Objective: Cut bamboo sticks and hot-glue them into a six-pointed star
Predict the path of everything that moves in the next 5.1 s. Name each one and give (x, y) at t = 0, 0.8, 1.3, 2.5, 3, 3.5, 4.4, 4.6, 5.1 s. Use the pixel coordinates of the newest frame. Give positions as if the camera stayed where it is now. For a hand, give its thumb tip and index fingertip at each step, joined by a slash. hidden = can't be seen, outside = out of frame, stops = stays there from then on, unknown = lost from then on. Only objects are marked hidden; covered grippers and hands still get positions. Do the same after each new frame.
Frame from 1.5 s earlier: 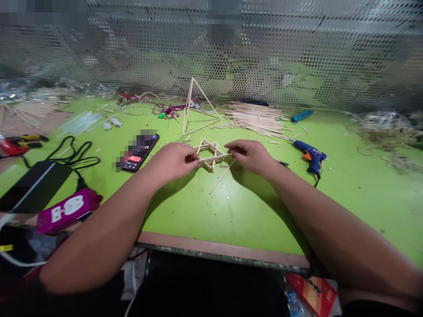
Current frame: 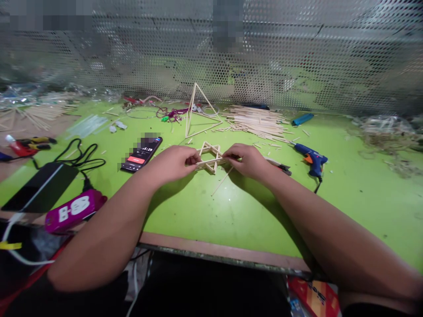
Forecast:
short bamboo stick: (211, 161) (247, 141) (259, 149) (253, 151) (251, 155) (260, 169) (233, 171) (232, 173) (229, 176)
long bamboo stick: (223, 180) (223, 180) (232, 172) (215, 152) (222, 167) (231, 179) (242, 176) (242, 179) (238, 180)
left hand: (200, 166)/(199, 167) (219, 176)/(211, 180) (217, 182)/(218, 187) (215, 158)/(215, 155) (224, 167)/(220, 155) (226, 182)/(230, 170) (234, 182)/(235, 182) (235, 183)/(235, 185) (235, 186)/(233, 189)
right hand: (227, 158)/(221, 160) (259, 143)/(258, 146) (278, 146)/(283, 153) (267, 155)/(269, 156) (266, 158)/(268, 155) (264, 161)/(263, 154) (236, 176)/(229, 173) (233, 178)/(230, 178) (229, 181)/(228, 182)

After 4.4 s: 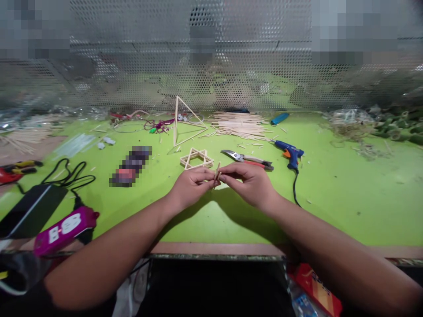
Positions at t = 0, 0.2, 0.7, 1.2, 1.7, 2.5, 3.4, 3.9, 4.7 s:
short bamboo stick: (217, 173) (217, 174) (215, 177) (216, 176) (216, 175) (216, 176) (212, 178) (213, 178) (205, 183)
long bamboo stick: (216, 174) (216, 176) (215, 178) (215, 176) (216, 173) (217, 173) (212, 176) (212, 174) (204, 170)
left hand: (220, 182)/(222, 182) (221, 183)/(222, 185) (222, 185)/(220, 189) (223, 187)/(219, 186) (220, 187)/(215, 183) (220, 187)/(216, 183) (217, 188)/(211, 189) (218, 189)/(210, 186) (213, 179)/(204, 178)
right hand: (220, 176)/(214, 175) (218, 178)/(215, 179) (215, 182)/(214, 183) (213, 181)/(212, 183) (214, 180)/(212, 182) (215, 180)/(210, 183) (212, 185)/(208, 185) (256, 168)/(255, 167) (249, 169)/(255, 175)

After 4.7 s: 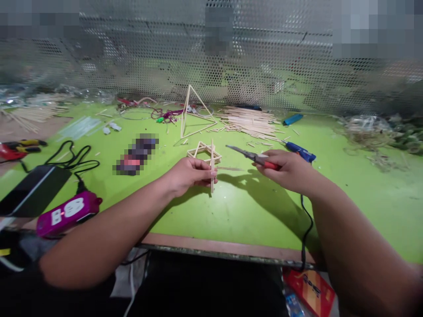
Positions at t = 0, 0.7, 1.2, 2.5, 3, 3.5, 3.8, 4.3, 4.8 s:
long bamboo stick: (212, 166) (214, 170) (215, 171) (214, 175) (213, 170) (213, 168) (213, 167) (214, 171) (215, 174)
red-handled pruning shears: (259, 159) (250, 173) (250, 173) (249, 174) (247, 168) (253, 167) (252, 168) (250, 173) (249, 175)
left hand: (221, 175)/(211, 174) (223, 179)/(213, 178) (223, 180)/(214, 180) (222, 185)/(212, 182) (221, 181)/(211, 178) (220, 178)/(209, 175) (220, 178)/(209, 174) (221, 182)/(211, 179) (221, 186)/(211, 182)
right hand: (259, 169)/(265, 176) (250, 182)/(251, 186) (250, 183)/(251, 186) (245, 182)/(262, 184) (246, 175)/(261, 182) (255, 179)/(252, 181) (257, 179)/(253, 181) (256, 184)/(247, 183) (256, 186)/(251, 188)

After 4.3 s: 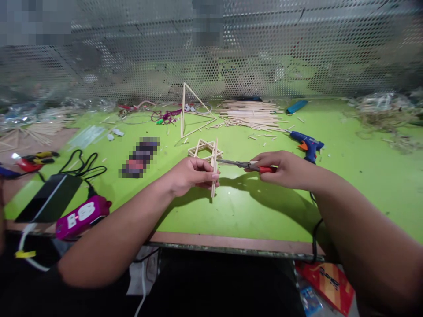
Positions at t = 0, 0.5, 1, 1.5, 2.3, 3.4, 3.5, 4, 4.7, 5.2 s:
short bamboo stick: (213, 180) (214, 182) (213, 183) (213, 182) (215, 183) (227, 188) stops
right hand: (260, 178)/(251, 177) (259, 180)/(254, 182) (259, 180)/(255, 183) (261, 180)/(256, 166) (255, 182)/(256, 181) (250, 176)/(255, 179) stops

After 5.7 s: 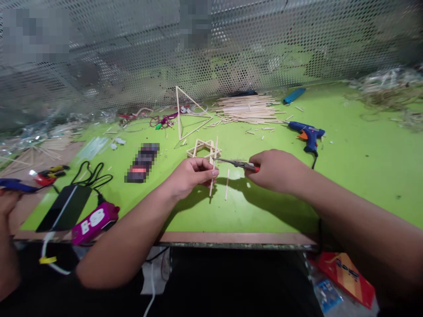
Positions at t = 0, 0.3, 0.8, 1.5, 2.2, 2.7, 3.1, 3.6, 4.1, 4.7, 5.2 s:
long bamboo stick: (214, 166) (213, 166) (214, 165) (214, 165) (213, 164) (216, 158) (210, 155) (217, 173) (228, 173) stops
red-handled pruning shears: (248, 166) (247, 165) (247, 165) (247, 165) (246, 165) (247, 165) (253, 157) (235, 155) stops
left hand: (221, 174)/(211, 173) (220, 173)/(210, 172) (219, 173)/(211, 173) (220, 174)/(211, 172) (221, 173)/(212, 171) (217, 167)/(212, 169) (217, 164)/(209, 165) (225, 176)/(217, 177) (229, 181)/(229, 185) (228, 182)/(231, 193) (228, 179)/(228, 192)
right hand: (249, 172)/(254, 177) (247, 171)/(254, 176) (242, 172)/(251, 176) (242, 170)/(253, 176) (242, 171)/(253, 174) (239, 173)/(247, 171) (246, 164)/(260, 165) (241, 158)/(244, 149) (234, 159)/(240, 171) (232, 165)/(239, 175) (233, 160)/(237, 174)

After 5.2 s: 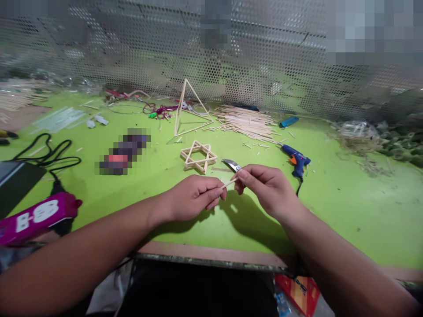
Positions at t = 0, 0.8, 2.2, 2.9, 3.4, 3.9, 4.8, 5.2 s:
long bamboo stick: (226, 185) (226, 182) (204, 162) (202, 158) (205, 159) (204, 158) (208, 161) (208, 160)
red-handled pruning shears: (235, 167) (235, 167) (243, 174) (251, 155) (237, 168) (236, 171) (238, 175) (241, 172)
left hand: (224, 190)/(221, 204) (224, 190)/(226, 202) (209, 158)/(208, 162) (207, 156)/(206, 166) (208, 163)/(208, 171) (207, 162)/(211, 168) (208, 164)/(211, 172) (206, 162)/(210, 170)
right hand: (236, 172)/(235, 187) (234, 171)/(233, 180) (258, 186)/(255, 184) (247, 163)/(248, 171) (246, 180)/(236, 182) (247, 182)/(236, 183) (242, 184)/(247, 183) (244, 181)/(241, 174)

